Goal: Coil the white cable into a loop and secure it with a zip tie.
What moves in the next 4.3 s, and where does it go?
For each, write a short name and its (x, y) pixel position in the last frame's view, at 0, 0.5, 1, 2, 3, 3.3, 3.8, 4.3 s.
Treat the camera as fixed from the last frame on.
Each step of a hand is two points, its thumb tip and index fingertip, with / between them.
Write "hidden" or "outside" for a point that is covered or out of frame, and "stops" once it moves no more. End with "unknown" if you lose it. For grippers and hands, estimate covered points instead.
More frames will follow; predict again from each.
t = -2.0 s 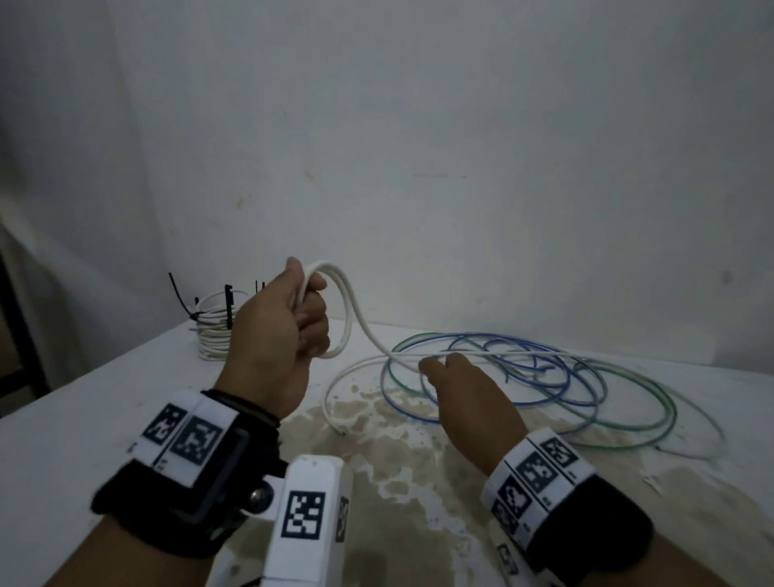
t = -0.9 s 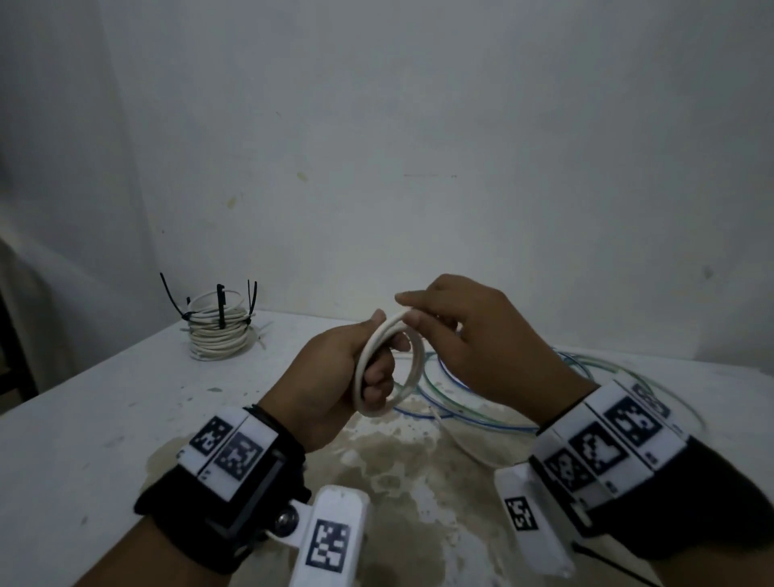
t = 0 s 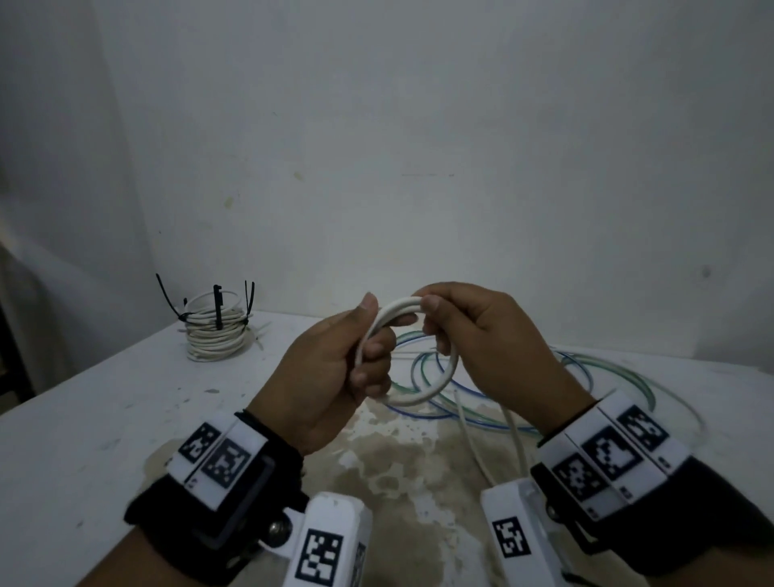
white cable: (408, 351) (406, 384) (428, 353) (556, 343) (505, 470) (502, 478) (495, 448) (501, 444)
left hand: (371, 292)/(418, 319) (397, 311)/(400, 351) (406, 301)/(405, 316) (443, 351)/(447, 354) (485, 407)/(502, 428) (487, 412)/(490, 447) (463, 400)/(478, 419) (462, 401)/(479, 412)
right hand: (425, 294)/(407, 308) (407, 323)/(382, 308) (421, 302)/(421, 318) (617, 320)/(614, 329) (502, 418)/(494, 429) (496, 429)/(505, 429) (529, 403)/(511, 395) (524, 407)/(507, 395)

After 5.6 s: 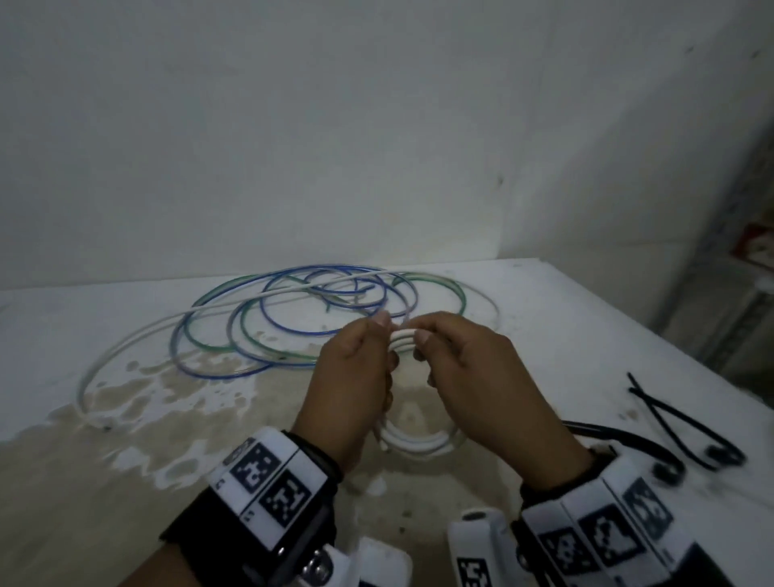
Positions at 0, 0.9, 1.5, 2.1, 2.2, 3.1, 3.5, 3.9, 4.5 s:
white cable: (417, 393) (482, 433) (480, 417) (466, 417) (464, 415) (388, 361) (376, 358) (376, 356) (387, 373)
white zip tie: hidden hidden hidden hidden hidden (420, 317) (427, 316) (396, 341) (396, 322)
thin black zip ties: (680, 424) (680, 424) (680, 424) (671, 413) (694, 423) (630, 414) stops
left hand: (387, 313)/(407, 345) (457, 372)/(475, 374) (448, 362)/(463, 365) (435, 365)/(450, 365) (431, 364)/(445, 365) (347, 324)/(358, 325) (341, 325)/(351, 325) (343, 322)/(350, 320) (364, 325)/(354, 330)
right hand: (419, 328)/(404, 333) (576, 366)/(564, 374) (689, 467)/(728, 467) (687, 443)/(698, 444) (681, 418)/(690, 420) (420, 320)/(407, 300) (430, 307)/(432, 295) (426, 325)/(428, 342) (372, 345)/(386, 346)

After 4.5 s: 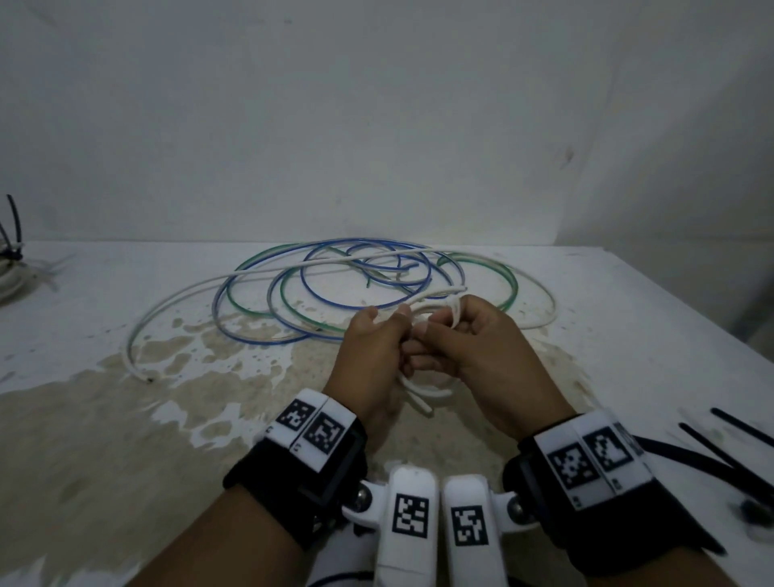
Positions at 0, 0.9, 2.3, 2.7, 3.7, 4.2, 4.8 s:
white cable: (428, 357) (420, 380) (425, 390) (431, 394) (433, 396) (440, 392) (434, 394)
white zip tie: (443, 303) (417, 305) (435, 319) (435, 318) (442, 323) (449, 315) (439, 320)
left hand: (407, 303)/(395, 308) (411, 313)/(416, 290) (424, 323)/(436, 308) (433, 323)/(442, 324) (437, 325)/(440, 339) (436, 320)/(451, 335) (429, 313)/(442, 317)
right hand: (415, 325)/(431, 327) (431, 312)/(423, 309) (441, 305)/(432, 313) (442, 303)/(440, 305) (446, 304)/(445, 309) (446, 307)/(443, 316) (438, 308)/(436, 329)

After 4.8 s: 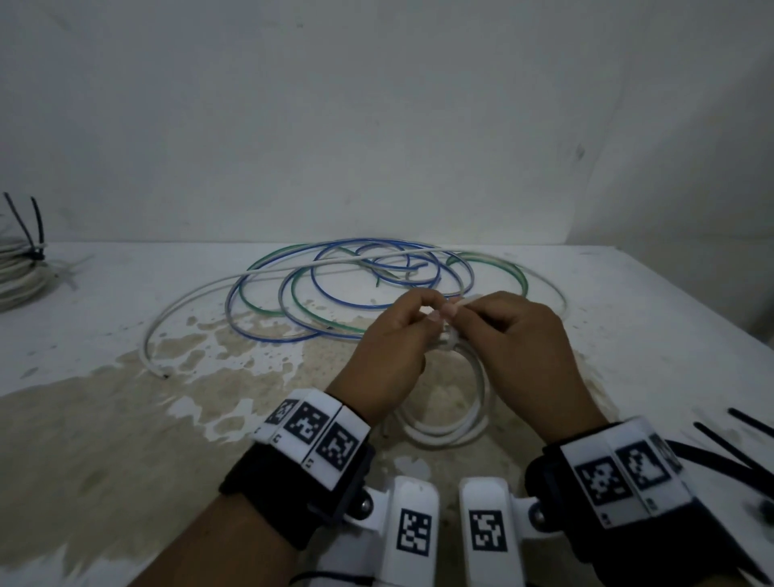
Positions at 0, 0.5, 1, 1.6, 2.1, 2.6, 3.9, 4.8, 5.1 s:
white cable: (444, 390) (450, 384) (449, 394) (457, 386) (451, 381) (452, 351) outside outside outside
white zip tie: (449, 317) (454, 313) (458, 309) (457, 313) (460, 301) (459, 280) outside outside outside
left hand: (439, 310)/(453, 314) (458, 311)/(460, 303) (446, 325)/(453, 326) (459, 316)/(461, 316) (443, 310)/(449, 308) (418, 339)/(431, 343) outside outside outside
right hand: (448, 305)/(446, 325) (454, 302)/(450, 306) (449, 317)/(448, 318) (460, 313)/(452, 313) (461, 303)/(455, 296) (483, 303)/(468, 308) (15, 318)/(21, 329) (109, 318)/(102, 342) (118, 311)/(115, 332)

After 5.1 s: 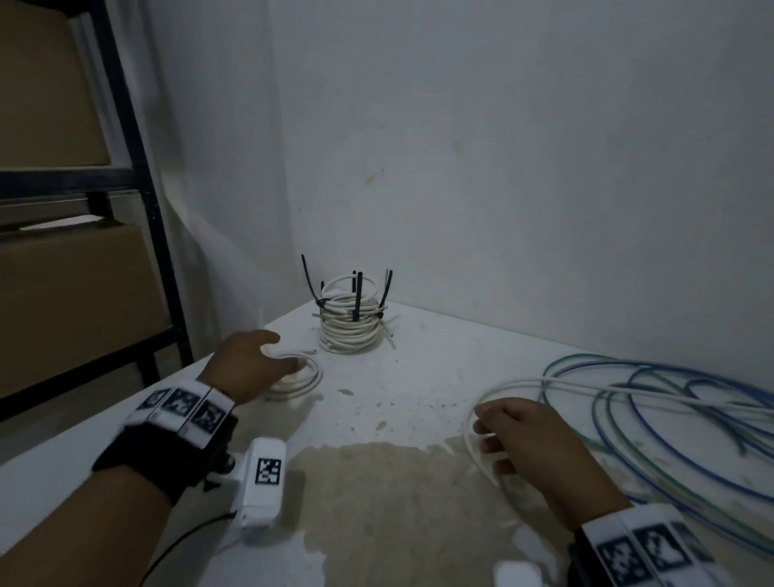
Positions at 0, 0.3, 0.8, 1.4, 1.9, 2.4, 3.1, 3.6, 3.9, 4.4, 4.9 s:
white cable: (671, 396) (671, 396) (671, 396) (662, 398) (638, 371) (700, 338) (637, 275) (536, 460) (520, 480) (587, 410) (555, 399)
left hand: (309, 357)/(287, 343) (461, 399)/(462, 392) (642, 475)/(648, 476) (614, 466)/(608, 451) (602, 433)/(608, 442) (540, 394)/(491, 368) (589, 346)/(640, 336) (499, 355)/(522, 355) (537, 397)/(554, 411) (644, 468)/(690, 500) (674, 404)/(658, 432)
right hand: (478, 406)/(471, 425) (553, 428)/(564, 462) outside (678, 397)/(660, 375) (649, 371)/(652, 382) (763, 345)/(748, 353) (766, 331)/outside (628, 472)/(610, 467) (647, 548)/(656, 548) (728, 392)/(694, 390) outside/(765, 438)

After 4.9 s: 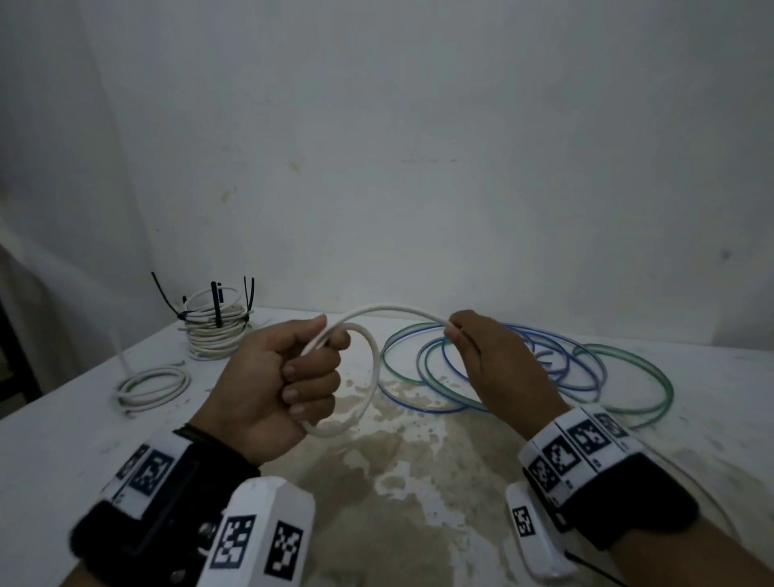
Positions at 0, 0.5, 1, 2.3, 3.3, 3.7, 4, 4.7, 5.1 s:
white cable: (357, 351) (366, 342) (297, 327) (304, 364) (362, 421) (379, 374) (371, 385) (386, 408) (412, 394)
left hand: (332, 320)/(340, 339) (335, 326)/(337, 373) (245, 304)/(270, 321) (267, 300)/(287, 324) (358, 361)/(362, 384) (331, 320)/(369, 348) (329, 336)/(357, 354) (375, 342)/(375, 362) (394, 325)/(388, 309)
right hand: (446, 323)/(452, 343) (467, 291)/(468, 310) (408, 367)/(399, 374) (397, 438)/(378, 440) (364, 361)/(342, 351) (397, 321)/(396, 357) (395, 340)/(380, 364) (383, 345)/(373, 375) (401, 334)/(401, 368)

